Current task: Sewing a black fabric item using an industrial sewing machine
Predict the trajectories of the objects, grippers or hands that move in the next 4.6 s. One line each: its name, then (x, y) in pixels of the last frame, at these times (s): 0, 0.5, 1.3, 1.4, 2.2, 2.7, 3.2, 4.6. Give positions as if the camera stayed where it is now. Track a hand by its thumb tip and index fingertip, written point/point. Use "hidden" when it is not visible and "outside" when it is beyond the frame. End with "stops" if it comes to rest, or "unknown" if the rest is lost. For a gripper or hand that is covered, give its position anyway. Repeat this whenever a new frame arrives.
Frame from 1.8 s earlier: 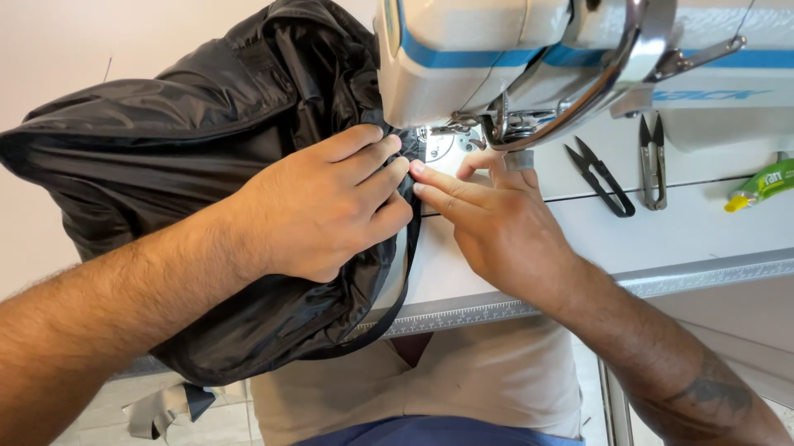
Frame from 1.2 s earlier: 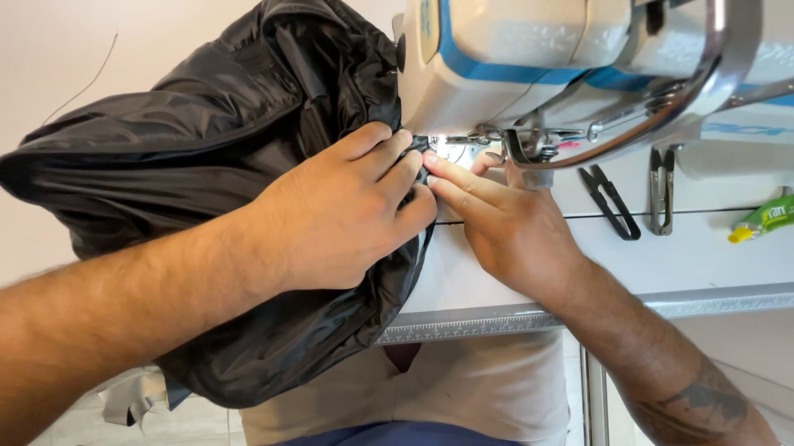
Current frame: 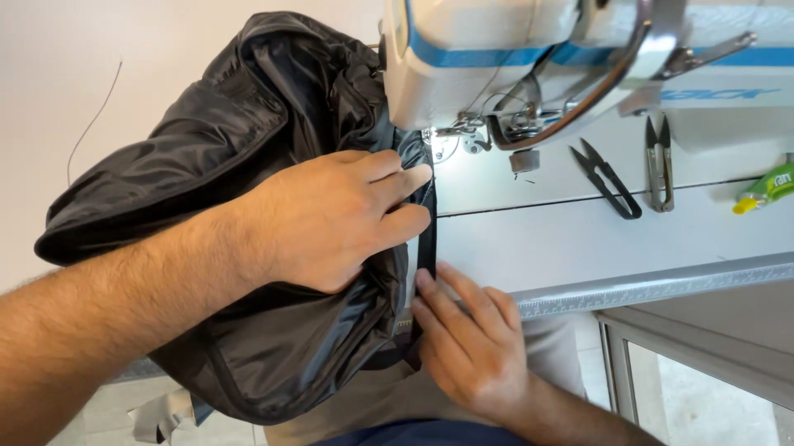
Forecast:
black nylon bag: (254, 217) (257, 214) (266, 219) (267, 216) (256, 179) (257, 209) (274, 216) (282, 224)
black binding tape: (427, 263) (425, 269) (424, 265) (424, 259) (423, 274) (442, 274) (421, 281) (438, 253)
left hand: (370, 239)/(404, 219) (384, 238)/(393, 227) (380, 238)/(400, 212) (381, 234)/(399, 208) (383, 218)/(355, 234) (388, 233)/(392, 231) (374, 225)/(403, 215) (401, 232)/(423, 209)
right hand: (426, 323)/(417, 304) (481, 202)/(442, 186) (472, 204)/(430, 192) (479, 201)/(431, 184) (466, 198)/(426, 185) (449, 272)/(441, 261) (413, 337)/(405, 313) (477, 201)/(428, 171)

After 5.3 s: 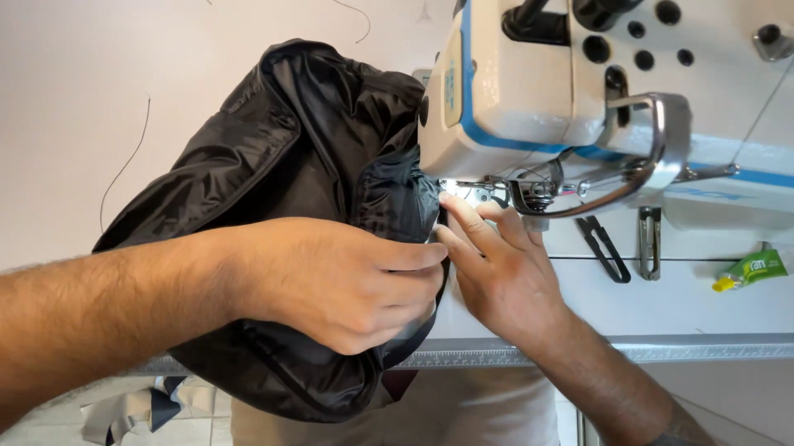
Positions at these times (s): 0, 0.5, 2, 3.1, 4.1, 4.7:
black nylon bag: (292, 223) (286, 226) (316, 259) (321, 260) (317, 246) (319, 254)
black binding tape: (434, 310) (445, 287) (442, 285) (444, 298) (446, 300) (447, 311)
left hand: (408, 318)/(413, 295) (392, 248)/(395, 241) (390, 276)/(418, 263) (428, 262)/(431, 261) (428, 270)/(427, 272) (435, 283)/(424, 279)
right hand: (473, 244)/(443, 228) (464, 252)/(445, 242) (486, 264)/(460, 239) (467, 252)/(439, 221) (471, 249)/(443, 228) (473, 274)/(446, 260)

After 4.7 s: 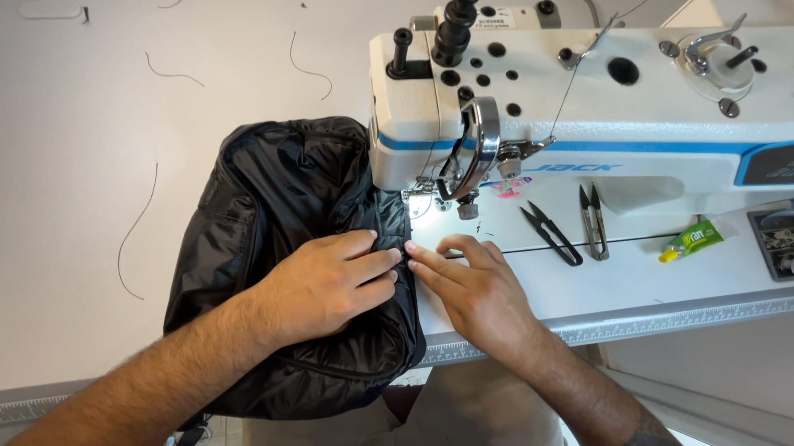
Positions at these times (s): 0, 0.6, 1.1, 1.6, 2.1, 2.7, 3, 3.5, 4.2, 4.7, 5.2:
black nylon bag: (298, 270) (298, 268) (300, 265) (301, 263) (299, 255) (296, 231) (295, 227) (293, 232) (298, 230) stops
black binding tape: (417, 310) (420, 306) (418, 300) (415, 299) (418, 293) (419, 273) (418, 299) (428, 307) (427, 316) (436, 317) (437, 313)
left hand: (390, 276)/(385, 279) (385, 273)/(384, 279) (388, 273)/(390, 274) (388, 271)/(390, 274) (390, 253)/(385, 257) (384, 243)/(399, 233) (385, 272)/(380, 285) (381, 261)/(374, 276) (390, 262)/(390, 273) (392, 260)/(390, 274) (386, 258)/(388, 262)
right hand: (434, 275)/(410, 266) (424, 275)/(411, 275) (435, 280)/(421, 285) (435, 270)/(408, 262) (429, 258)/(408, 246) (432, 244)/(407, 228) (427, 248)/(411, 233) (435, 336)/(428, 328) (456, 276)/(438, 265) (443, 270)/(417, 261) (443, 270)/(419, 257)

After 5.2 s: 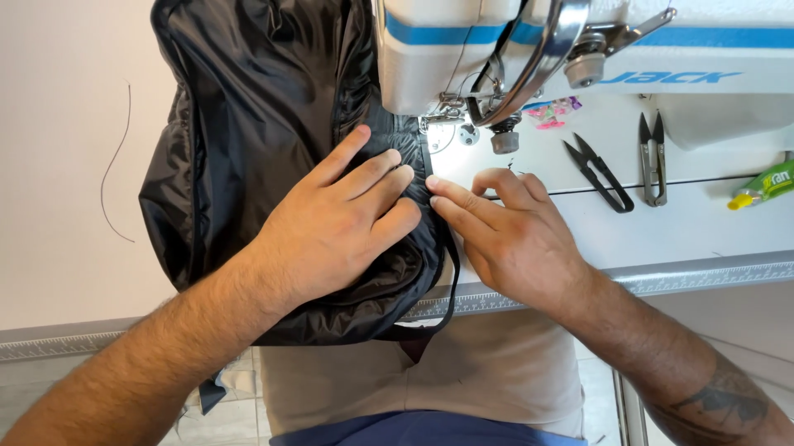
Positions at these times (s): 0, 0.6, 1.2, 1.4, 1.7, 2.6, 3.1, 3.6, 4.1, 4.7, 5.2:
black nylon bag: (288, 161) (288, 156) (276, 126) (282, 119) (287, 125) (278, 128) (283, 131) (280, 130) (273, 123) (273, 106) (268, 106)
black binding tape: (455, 266) (444, 253) (422, 258) (432, 251) (437, 250) (433, 252) (434, 257) (433, 254) (425, 253) (405, 255) (396, 263)
left hand: (396, 202)/(399, 207) (395, 192)/(401, 191) (379, 154)/(381, 159) (371, 165)/(382, 168) (365, 305)/(427, 199) (404, 256)/(417, 210) (412, 257)/(415, 203) (415, 254)/(415, 201) (413, 240)/(411, 186) (409, 223)/(399, 181) (411, 205)/(401, 172)
right hand: (464, 217)/(436, 201) (457, 202)/(430, 184) (446, 197)/(429, 178) (442, 216)/(447, 218) (443, 274)/(442, 261) (464, 211)/(435, 197) (464, 212)/(434, 197) (461, 210)/(431, 194) (458, 198)/(428, 181) (459, 187)/(427, 166) (454, 187)/(425, 170)

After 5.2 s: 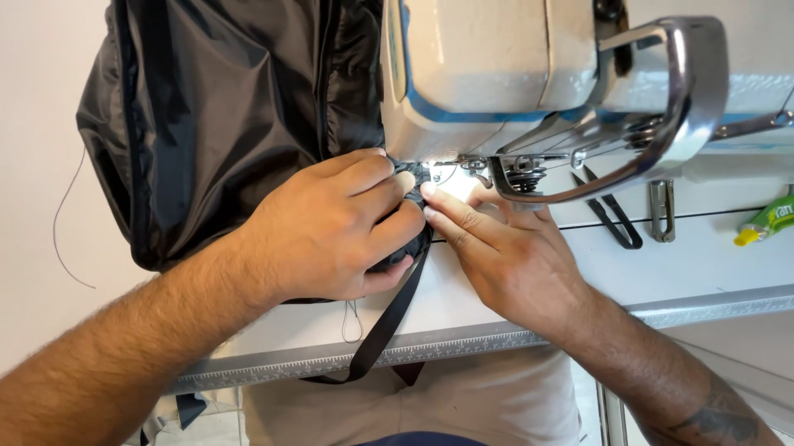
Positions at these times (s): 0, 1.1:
left hand: (415, 248)/(405, 213) (408, 232)/(393, 204)

